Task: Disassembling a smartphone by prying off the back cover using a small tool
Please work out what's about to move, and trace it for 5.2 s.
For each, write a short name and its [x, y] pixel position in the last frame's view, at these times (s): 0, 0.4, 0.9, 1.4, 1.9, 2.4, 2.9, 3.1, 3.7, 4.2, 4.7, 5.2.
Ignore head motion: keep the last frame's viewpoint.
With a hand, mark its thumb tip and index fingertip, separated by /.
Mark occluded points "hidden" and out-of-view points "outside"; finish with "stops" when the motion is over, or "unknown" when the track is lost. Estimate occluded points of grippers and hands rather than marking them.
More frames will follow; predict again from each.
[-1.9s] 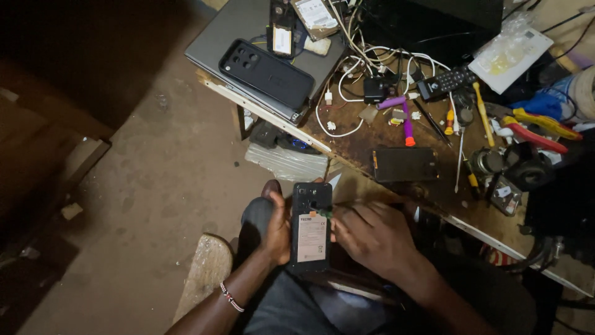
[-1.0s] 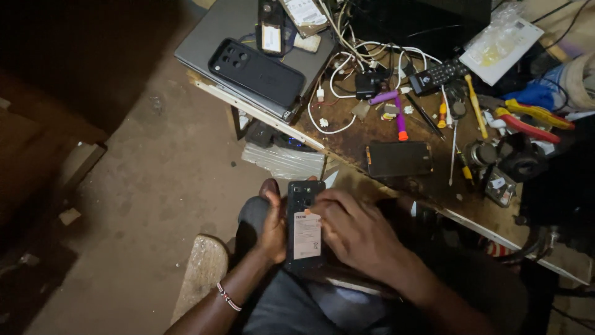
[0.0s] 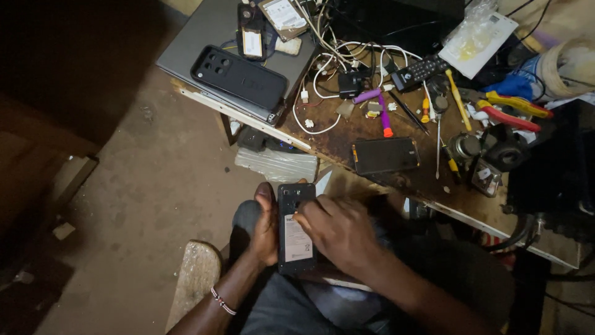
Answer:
small green screwdriver: hidden hidden hidden [300, 209] [301, 210] [402, 150] stops
left hand: [257, 195]/[305, 183] [280, 197]/[303, 184] [277, 195]/[301, 183] [276, 188]/[298, 190] [277, 189]/[298, 189] [281, 198]/[308, 204] [279, 199]/[315, 208] [278, 196]/[316, 207] [278, 198]/[315, 209] [277, 195]/[317, 207] stops
right hand: [294, 217]/[309, 218] [292, 221]/[310, 226] [297, 217]/[309, 219] [294, 214]/[312, 218] [294, 219]/[306, 218] [397, 161]/[405, 145] [397, 153]/[403, 145] [397, 152]/[399, 146] [399, 152]/[403, 144] stops

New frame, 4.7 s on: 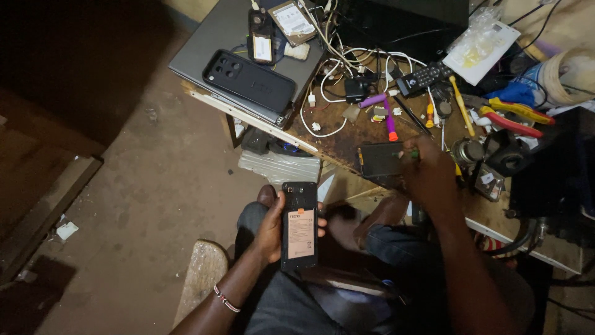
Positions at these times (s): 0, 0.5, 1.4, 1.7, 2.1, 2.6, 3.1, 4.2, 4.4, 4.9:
small green screwdriver: [411, 154] [410, 154] [365, 178] [326, 206] [321, 211] stops
left hand: [282, 195]/[322, 208] [281, 194]/[322, 208] [278, 193]/[320, 203] [281, 195]/[325, 207] [284, 206]/[309, 210] [284, 205]/[303, 212] [286, 207]/[307, 211] [285, 209]/[313, 212] [283, 205]/[310, 208] [283, 205]/[311, 213]
right hand: [402, 156]/[406, 148] [404, 154]/[409, 146] [369, 185]/[368, 172] [331, 215]/[328, 199] [326, 218]/[322, 204] stops

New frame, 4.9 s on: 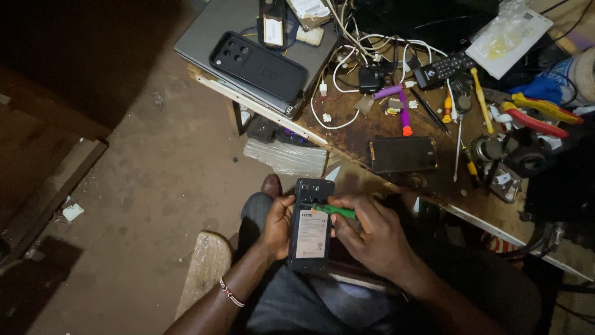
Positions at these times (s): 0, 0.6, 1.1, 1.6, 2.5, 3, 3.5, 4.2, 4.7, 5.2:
left hand: [291, 199]/[320, 208] [293, 198]/[314, 205] [295, 198]/[318, 205] [297, 200]/[316, 205] [296, 199]/[314, 211] [298, 202]/[314, 210] [297, 201]/[314, 210] [295, 200]/[314, 210] [296, 200]/[314, 209] [298, 192]/[323, 179]
right hand: [337, 217]/[334, 202] [332, 220]/[328, 211] [330, 225]/[324, 215] [334, 222]/[327, 211] [332, 220]/[330, 212] [332, 221]/[330, 212] [336, 222]/[333, 211] [334, 221]/[331, 210] [331, 224]/[327, 216] [330, 221]/[333, 218]

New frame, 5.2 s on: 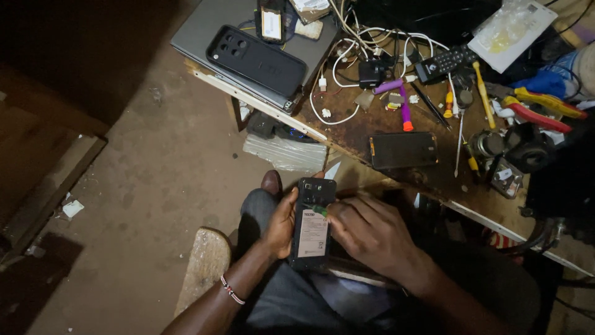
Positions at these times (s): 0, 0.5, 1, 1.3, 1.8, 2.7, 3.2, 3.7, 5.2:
left hand: [298, 189]/[322, 176] [298, 190]/[321, 175] [304, 191]/[325, 175] [301, 182]/[328, 182] [302, 192]/[322, 177] [303, 191]/[324, 176] [303, 188]/[336, 205] [301, 189]/[324, 178] [303, 190]/[319, 176]
right hand: [329, 219]/[333, 216] [321, 215]/[332, 215] [316, 216]/[328, 215] [316, 220]/[325, 216] [319, 216]/[334, 218] [313, 218]/[325, 219] stops

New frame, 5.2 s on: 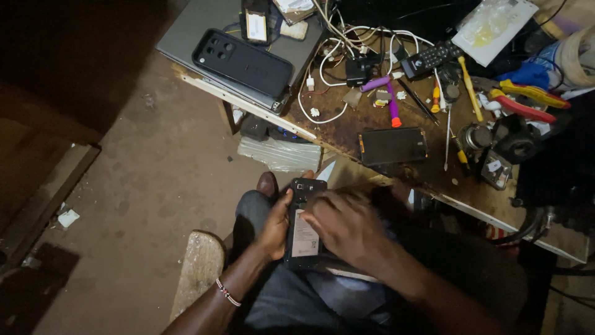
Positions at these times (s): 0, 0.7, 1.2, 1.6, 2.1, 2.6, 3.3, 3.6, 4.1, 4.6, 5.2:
small green screwdriver: hidden hidden [393, 153] [421, 147] [418, 145] [426, 142] [394, 164] [342, 195] [330, 201] [326, 204] [325, 204]
left hand: [292, 190]/[309, 175] [295, 181]/[321, 181] [279, 190]/[307, 176] [277, 188]/[306, 181] [276, 184]/[306, 183] [277, 184]/[306, 183] [282, 186]/[310, 184] [281, 183]/[314, 185] stops
right hand: [297, 214]/[316, 214] [304, 214]/[316, 215] [403, 154]/[394, 141] [415, 147]/[423, 142] [413, 148]/[420, 141] [416, 145]/[426, 138] [392, 167]/[401, 159] [341, 199]/[349, 191] [327, 207]/[334, 196] [319, 206]/[324, 196] [319, 206]/[323, 196]

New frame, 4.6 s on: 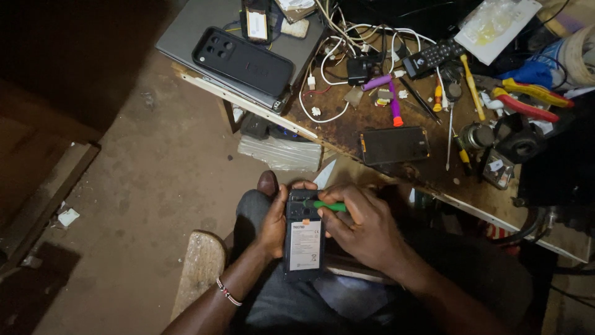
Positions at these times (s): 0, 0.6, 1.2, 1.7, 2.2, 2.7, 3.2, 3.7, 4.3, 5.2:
small green screwdriver: [326, 206] [325, 206] [311, 211] hidden hidden hidden hidden hidden hidden hidden
left hand: [283, 184]/[315, 185] [285, 185]/[317, 187] [286, 189]/[326, 192] [292, 191]/[324, 196] [294, 197]/[320, 202] [291, 190]/[319, 214] [293, 191]/[322, 212] [294, 190]/[321, 223] [289, 185]/[320, 192] [289, 190]/[323, 194]
right hand: [320, 207]/[325, 197] [320, 207]/[323, 198] [312, 215]/[325, 215] [302, 216]/[314, 213] [305, 209]/[314, 209] [303, 211]/[312, 207] [299, 216]/[316, 213] [305, 218]/[313, 212] [317, 220]/[307, 220] [420, 114]/[417, 114]

